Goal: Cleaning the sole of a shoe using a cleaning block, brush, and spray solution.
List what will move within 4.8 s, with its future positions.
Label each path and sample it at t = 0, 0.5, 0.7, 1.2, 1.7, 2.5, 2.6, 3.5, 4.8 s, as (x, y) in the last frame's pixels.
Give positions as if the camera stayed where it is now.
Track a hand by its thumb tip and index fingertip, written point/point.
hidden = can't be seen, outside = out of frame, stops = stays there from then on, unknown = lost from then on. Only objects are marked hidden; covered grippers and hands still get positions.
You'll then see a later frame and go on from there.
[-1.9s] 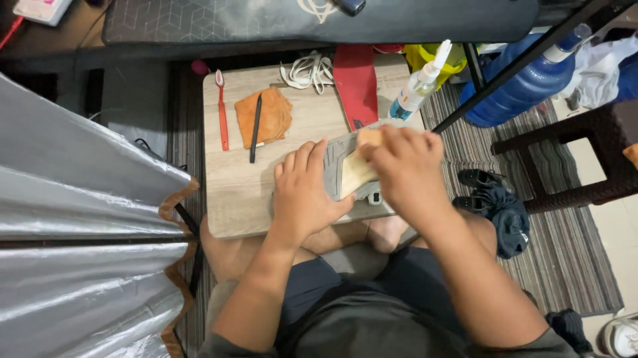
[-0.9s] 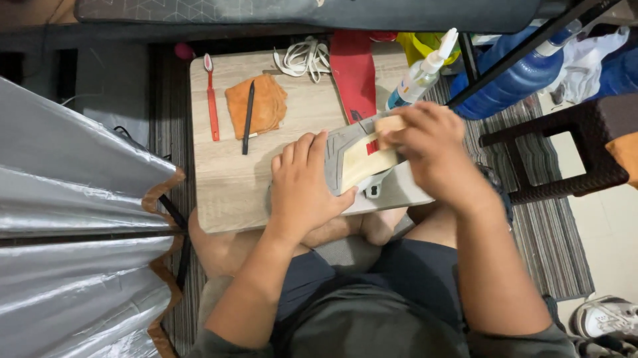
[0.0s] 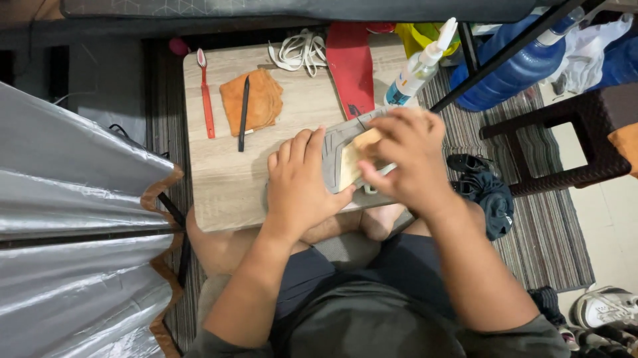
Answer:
wooden shoe brush: (384, 139) (381, 137) (400, 129) (409, 128) (392, 130) (396, 134) (409, 129) (396, 130) (383, 141)
right hand: (355, 161)/(367, 153) (350, 156)/(362, 151) (372, 148)/(382, 141) (375, 142)/(386, 138) (355, 146)/(366, 140) (364, 155)/(377, 152) (380, 146)/(391, 143) (360, 146)/(372, 147) (353, 161)/(359, 140)

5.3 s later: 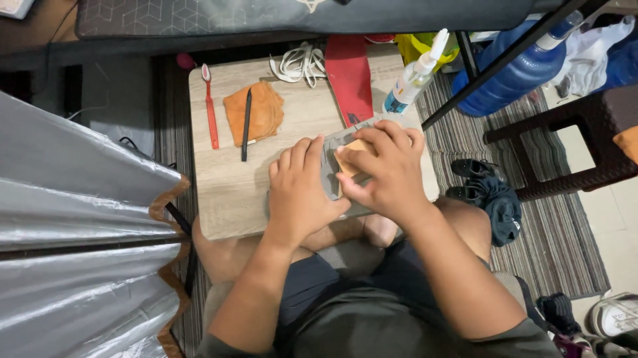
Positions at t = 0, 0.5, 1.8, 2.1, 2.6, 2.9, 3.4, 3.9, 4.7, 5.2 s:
wooden shoe brush: (367, 153) (385, 139) (396, 137) (412, 132) (396, 136) (417, 130) (402, 135) (376, 150) (409, 135) (396, 139)
right hand: (333, 172)/(341, 156) (353, 156)/(359, 139) (366, 142)/(373, 130) (382, 137)/(392, 125) (364, 140)/(375, 131) (385, 130)/(398, 118) (369, 141)/(380, 127) (339, 156)/(351, 143) (373, 143)/(388, 125) (357, 146)/(373, 131)

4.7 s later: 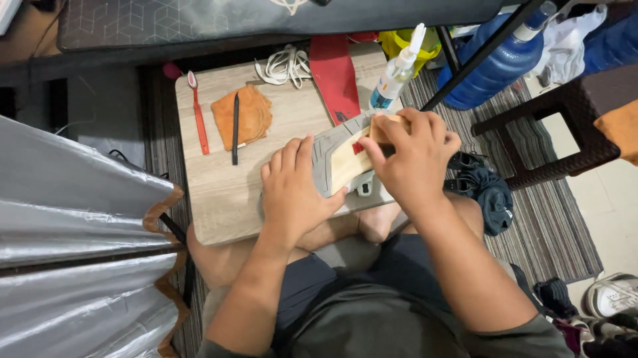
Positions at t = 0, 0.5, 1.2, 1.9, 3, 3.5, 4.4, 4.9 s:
wooden shoe brush: (398, 129) (385, 134) (388, 130) (365, 145) (361, 145) (390, 129) (358, 150) (350, 154)
right hand: (363, 139)/(376, 121) (347, 144)/(361, 127) (367, 141)/(386, 123) (355, 154)/(360, 141) (350, 153)/(354, 137) (377, 141)/(383, 131) (346, 161)/(351, 148) (339, 167)/(342, 153)

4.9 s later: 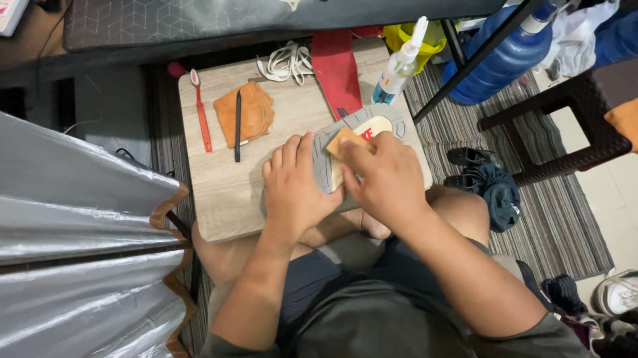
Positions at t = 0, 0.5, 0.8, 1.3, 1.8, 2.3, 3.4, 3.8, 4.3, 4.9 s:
wooden shoe brush: (353, 150) (370, 140) (360, 147) (361, 148) (373, 137) (373, 141) (360, 148) (364, 143) (395, 125) (392, 125)
right hand: (343, 163)/(345, 149) (355, 151)/(362, 138) (352, 162)/(359, 148) (354, 166)/(357, 148) (378, 152)/(354, 136) (353, 163)/(359, 145) (334, 173)/(339, 158) (340, 166)/(345, 154) (366, 144)/(373, 130) (328, 172)/(336, 160)

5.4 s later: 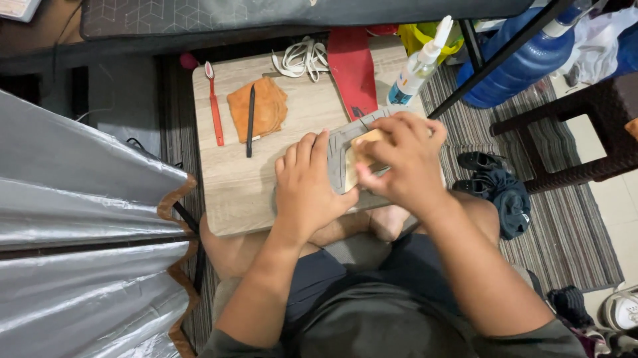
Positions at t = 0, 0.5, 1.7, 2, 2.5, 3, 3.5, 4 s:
wooden shoe brush: (380, 143) (372, 145) (385, 141) (400, 134) (376, 153) (388, 130) (399, 136) (374, 154)
right hand: (353, 161)/(360, 148) (344, 162)/(352, 152) (356, 156)/(365, 144) (372, 152)/(380, 138) (349, 170)/(359, 159) (358, 147)/(364, 136) (371, 153)/(377, 140) (345, 173)/(354, 161)

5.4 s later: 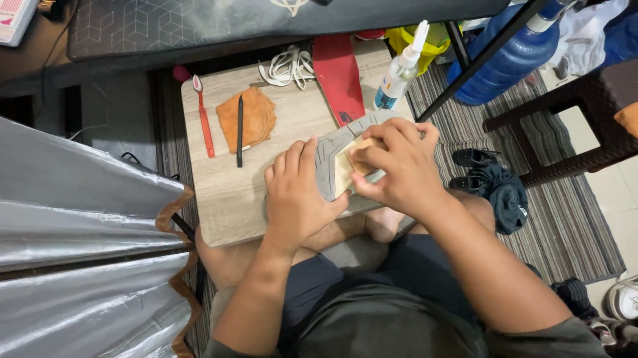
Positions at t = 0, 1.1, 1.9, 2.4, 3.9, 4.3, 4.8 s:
wooden shoe brush: (378, 149) (385, 127) (370, 140) (394, 130) (363, 145) (380, 129) (383, 128)
right hand: (350, 168)/(357, 156) (358, 145)/(367, 133) (343, 158)/(349, 146) (367, 152)/(372, 136) (335, 167)/(341, 152) (350, 147)/(358, 136) (355, 146)/(363, 134)

